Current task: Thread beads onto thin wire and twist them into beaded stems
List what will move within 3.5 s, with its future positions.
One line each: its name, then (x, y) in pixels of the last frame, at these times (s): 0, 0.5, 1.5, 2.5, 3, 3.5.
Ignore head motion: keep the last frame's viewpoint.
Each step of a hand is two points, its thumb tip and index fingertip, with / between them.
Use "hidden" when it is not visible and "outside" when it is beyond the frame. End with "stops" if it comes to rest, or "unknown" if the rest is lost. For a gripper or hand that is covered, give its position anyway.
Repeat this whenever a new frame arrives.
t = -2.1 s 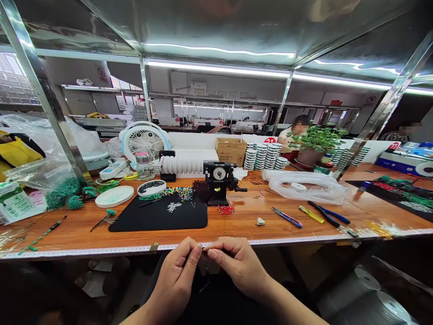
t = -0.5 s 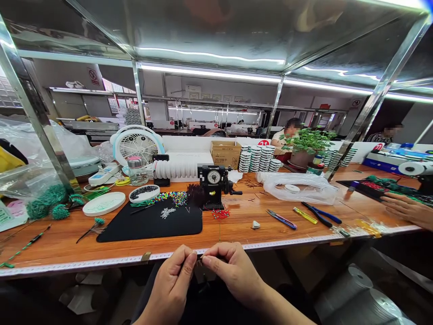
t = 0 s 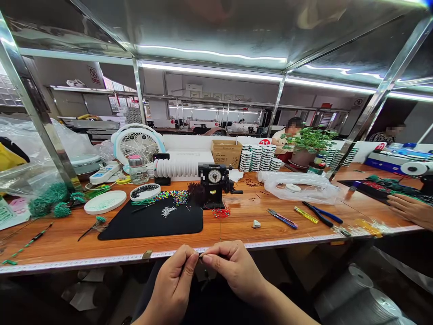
beaded wire stem with green tip: (201, 256) (202, 261) (202, 259) (203, 259) (202, 260) (196, 264)
left hand: (196, 256)/(195, 274) (193, 265)/(201, 266) (197, 261)/(195, 275) (198, 261)/(196, 276) (196, 254)/(191, 276) (193, 252)/(189, 276)
right hand: (204, 257)/(200, 264) (204, 264)/(203, 271) (206, 260)/(204, 266) (207, 261)/(206, 268) (210, 259)/(209, 265) (218, 253)/(209, 248)

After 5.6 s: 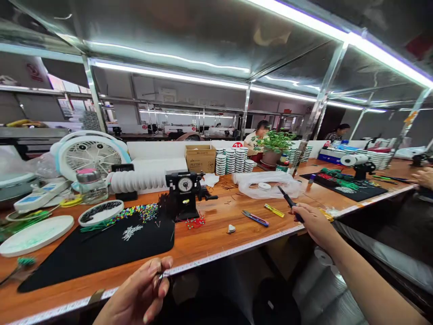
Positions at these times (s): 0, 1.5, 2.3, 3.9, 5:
beaded wire stem with green tip: hidden (146, 289) (148, 294) hidden (214, 232)
pliers with blue and black handles: (291, 202) (169, 300) (171, 293) (293, 206) (293, 206)
blue-purple thread snips: (256, 218) (256, 218) (256, 218) (256, 218) (222, 217)
right hand: (290, 207)/(288, 215) (181, 320)/(203, 322) (184, 303)/(188, 314) (261, 207)/(266, 208) (227, 212)/(223, 234)

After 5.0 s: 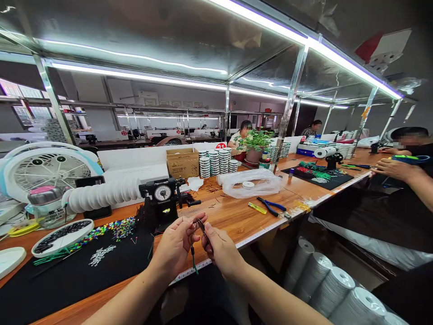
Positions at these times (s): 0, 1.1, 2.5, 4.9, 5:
beaded wire stem with green tip: (193, 246) (200, 234) (214, 220) hidden (209, 221)
blue-purple thread snips: (202, 227) (241, 218) stops
yellow lighter: (257, 209) hidden (219, 210) (219, 208) (224, 208)
left hand: (195, 220)/(194, 227) (207, 208)/(209, 211) (217, 196)/(215, 208) unknown
right hand: (207, 222)/(204, 246) (246, 208)/(248, 206) (221, 200)/(215, 210) (224, 197)/(213, 213) (229, 197)/(219, 212)

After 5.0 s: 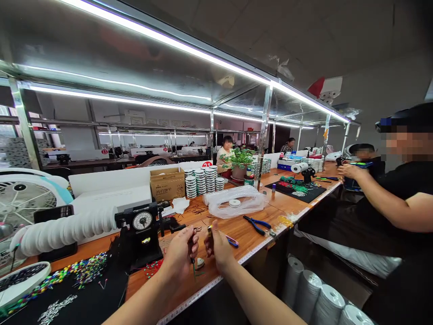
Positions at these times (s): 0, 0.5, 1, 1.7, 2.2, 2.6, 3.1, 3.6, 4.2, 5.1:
beaded wire stem with green tip: (193, 248) (184, 274) outside outside outside outside outside outside outside outside
yellow lighter: (210, 231) (230, 233) (247, 235) stops
left hand: (196, 225)/(195, 236) (185, 256)/(185, 269) (143, 320)/outside outside outside outside outside outside outside outside
right hand: (215, 219)/(205, 236) (231, 229)/(230, 230) outside outside outside outside outside outside outside outside

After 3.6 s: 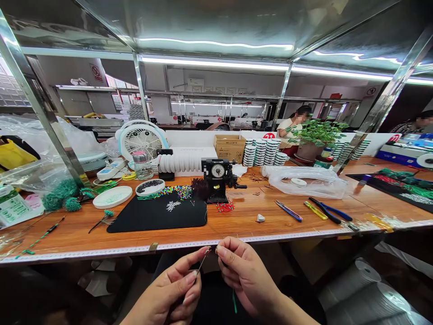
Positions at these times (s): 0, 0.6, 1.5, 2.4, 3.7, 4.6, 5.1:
beaded wire stem with green tip: (213, 250) (203, 259) (197, 273) (200, 262) (199, 265) (201, 267) (203, 267)
left hand: (197, 273)/(207, 253) (195, 265)/(204, 251) (189, 263)/(191, 268) (190, 267)/(200, 260) (196, 256)/(194, 269) (210, 253)/(211, 263) (208, 255)/(209, 262)
right hand: (219, 248)/(221, 254) (210, 264)/(215, 275) (204, 273)/(209, 283) (211, 257)/(214, 269) (211, 270)/(211, 273) (201, 240)/(216, 257) (209, 222)/(219, 240)

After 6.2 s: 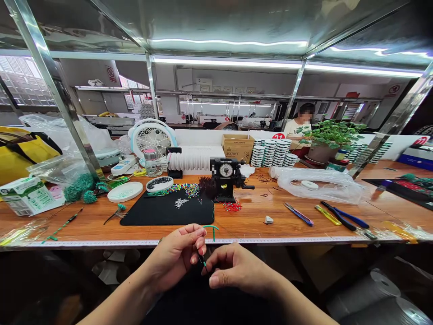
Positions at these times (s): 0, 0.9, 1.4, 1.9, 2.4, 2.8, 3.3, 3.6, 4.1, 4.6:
beaded wire stem with green tip: (203, 258) (203, 268) (204, 267) (205, 264) (214, 245) (223, 242) (231, 240) (236, 235) (239, 233) (242, 236)
left hand: (205, 231)/(202, 237) (210, 279)/(208, 279) (209, 282)/(208, 281) (210, 274)/(208, 277) (214, 255)/(209, 269) (224, 247)/(216, 249) (225, 253)/(216, 252) (232, 247)/(225, 247) (235, 248)/(227, 249) (242, 246)/(233, 247)
right hand: (210, 283)/(207, 277) (216, 277)/(222, 281) (219, 280)/(225, 281) (223, 269)/(226, 280) (241, 223)/(236, 240) (240, 212)/(237, 226) (237, 220)/(248, 236) (241, 216)/(250, 232) (244, 212)/(254, 228) (244, 213)/(254, 229)

